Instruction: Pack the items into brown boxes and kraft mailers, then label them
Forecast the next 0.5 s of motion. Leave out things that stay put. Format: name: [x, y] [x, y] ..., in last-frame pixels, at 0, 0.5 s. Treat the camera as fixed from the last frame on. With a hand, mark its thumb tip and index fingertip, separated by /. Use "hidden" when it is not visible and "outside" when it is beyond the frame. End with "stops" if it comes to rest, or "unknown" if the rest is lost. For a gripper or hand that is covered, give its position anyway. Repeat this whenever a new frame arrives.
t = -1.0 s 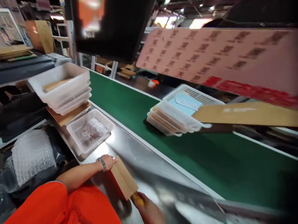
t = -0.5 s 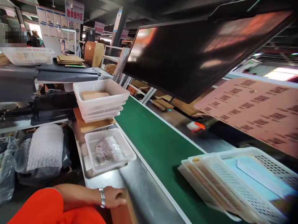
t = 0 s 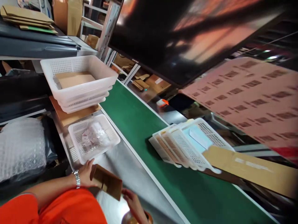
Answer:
left hand: [97, 192]/[97, 162] [100, 194]/[104, 171]
right hand: [122, 192]/[120, 190] [96, 142]/[98, 130]

